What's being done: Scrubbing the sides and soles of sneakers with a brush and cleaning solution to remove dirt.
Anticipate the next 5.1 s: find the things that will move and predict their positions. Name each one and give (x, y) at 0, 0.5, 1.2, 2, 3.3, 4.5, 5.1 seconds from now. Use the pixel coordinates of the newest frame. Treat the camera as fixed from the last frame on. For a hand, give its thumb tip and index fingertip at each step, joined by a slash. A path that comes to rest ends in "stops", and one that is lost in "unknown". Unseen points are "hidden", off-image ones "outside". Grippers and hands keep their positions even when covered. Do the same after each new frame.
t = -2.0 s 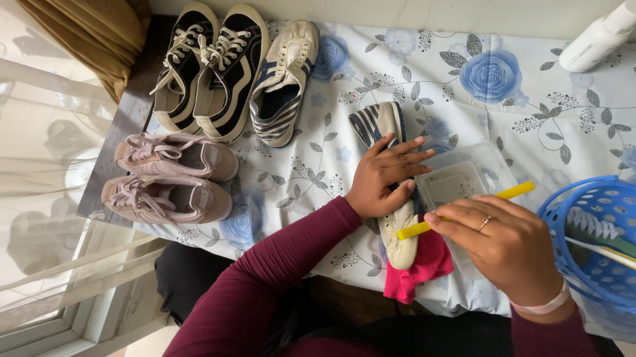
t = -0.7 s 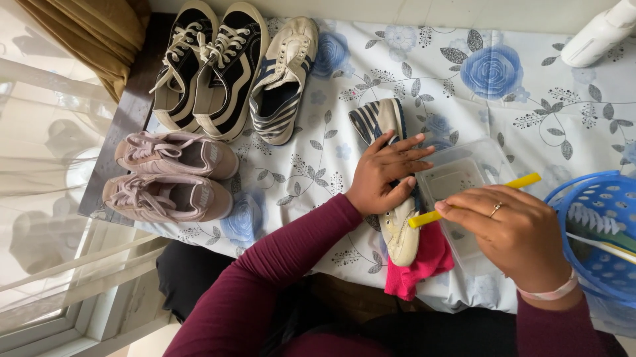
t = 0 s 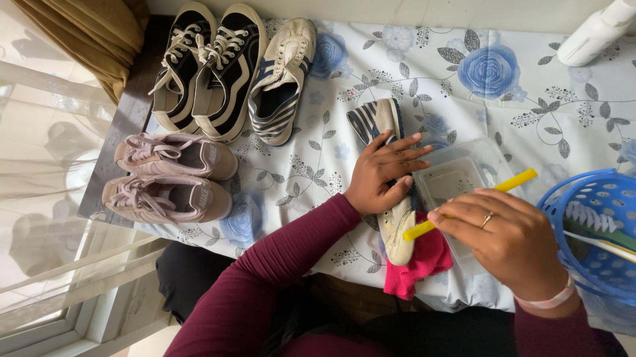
yellow toothbrush: (470, 204) (468, 190) (444, 195) (450, 188) (449, 190) (453, 193) (445, 195)
right hand: (443, 215)/(433, 220) (444, 212)/(430, 213) (430, 224)/(417, 227) (436, 216)/(424, 214) (427, 215)/(419, 208) (430, 215)/(420, 212) (429, 225)/(419, 225)

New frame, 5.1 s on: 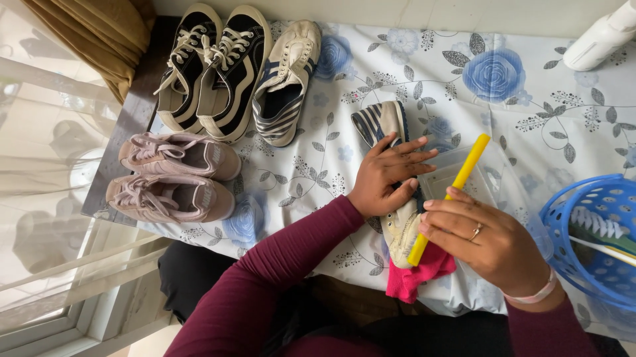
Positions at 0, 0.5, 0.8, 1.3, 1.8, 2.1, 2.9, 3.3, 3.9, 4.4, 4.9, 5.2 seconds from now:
yellow toothbrush: (449, 199) (442, 203) (451, 208) (473, 210) (475, 204) (472, 204) (472, 197) (475, 194) (476, 197) (466, 203) (466, 206) (476, 199)
right hand: (432, 229)/(422, 229) (426, 236)/(420, 241) (429, 241)/(418, 240) (443, 233)/(437, 230) (447, 224)/(438, 223) (444, 220)/(436, 219) (452, 209)/(438, 207) (457, 206)/(441, 206) (453, 211)/(441, 211) (447, 217)/(433, 217) (436, 225)/(431, 223) (446, 213)/(439, 216)

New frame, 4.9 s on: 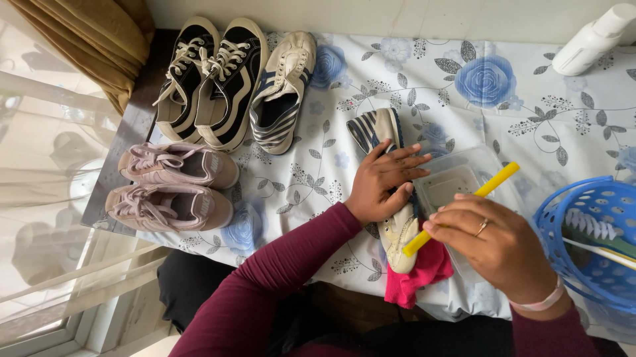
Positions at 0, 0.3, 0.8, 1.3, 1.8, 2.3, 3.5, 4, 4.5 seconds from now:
yellow toothbrush: (460, 209) (470, 202) (461, 206) (454, 210) (458, 215) (470, 213) (475, 211) (460, 227) (468, 221)
right hand: (431, 229)/(427, 226) (441, 216)/(434, 219) (429, 230)/(422, 227) (426, 236)/(420, 240) (430, 240)/(420, 244) (443, 227)/(432, 228) (450, 220)/(438, 221) (427, 243)/(417, 243) (429, 234)/(421, 230)

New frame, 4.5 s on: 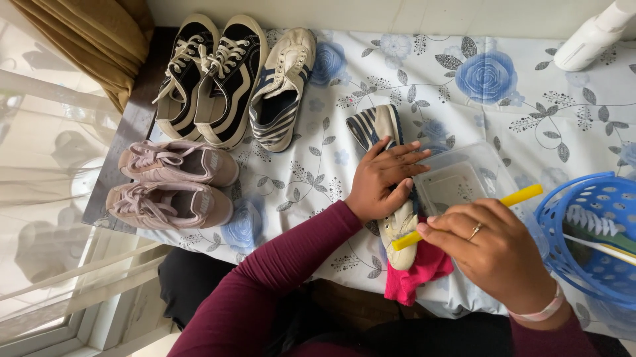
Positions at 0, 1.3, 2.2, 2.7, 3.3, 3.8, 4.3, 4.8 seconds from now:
yellow toothbrush: (467, 218) (471, 227) (452, 234) (469, 228) (471, 236) (468, 254) (472, 264) (469, 255)
right hand: (429, 231)/(420, 227) (442, 237)/(425, 238) (426, 245)/(419, 250) (441, 240)/(433, 240) (441, 251)/(432, 249) (433, 271)/(425, 267) (430, 276)/(424, 271) (429, 266)/(424, 264)

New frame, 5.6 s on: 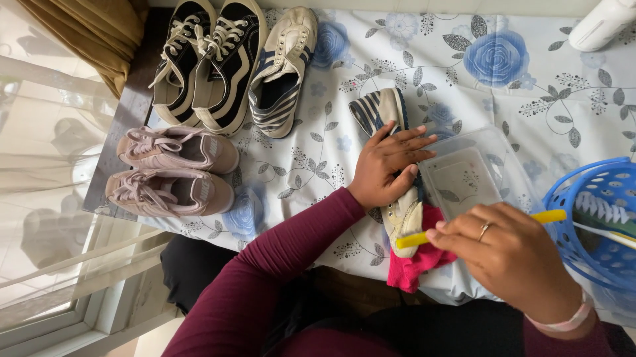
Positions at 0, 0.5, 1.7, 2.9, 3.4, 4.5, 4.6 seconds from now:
yellow toothbrush: (481, 229) (464, 243) (472, 245) (496, 243) (494, 244) (489, 240) (493, 231)
right hand: (440, 237)/(432, 235) (431, 254)/(422, 260) (424, 249)/(421, 250) (448, 240)/(435, 236) (442, 246)/(434, 242) (454, 242)/(431, 240) (453, 234)/(434, 223)

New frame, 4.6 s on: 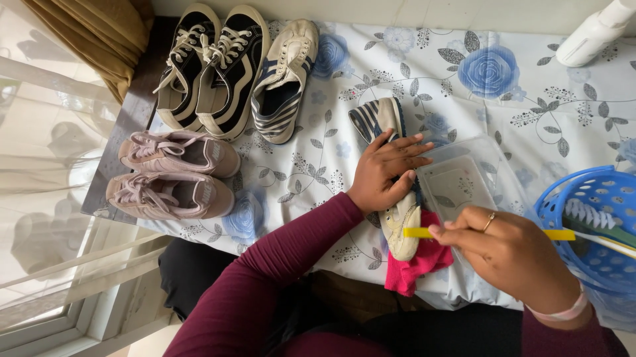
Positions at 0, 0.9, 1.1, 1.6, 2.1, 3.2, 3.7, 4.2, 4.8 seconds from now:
yellow toothbrush: (489, 234) (480, 248) (486, 245) (479, 249) (479, 252) (512, 225) (480, 231) (467, 235) (463, 230)
right hand: (450, 237)/(432, 226) (430, 257)/(421, 252) (437, 250)/(425, 244) (430, 249)/(416, 245) (438, 259)/(423, 257) (478, 220)/(458, 196) (469, 236)/(459, 202) (467, 246)/(449, 206) (426, 284)/(398, 276)

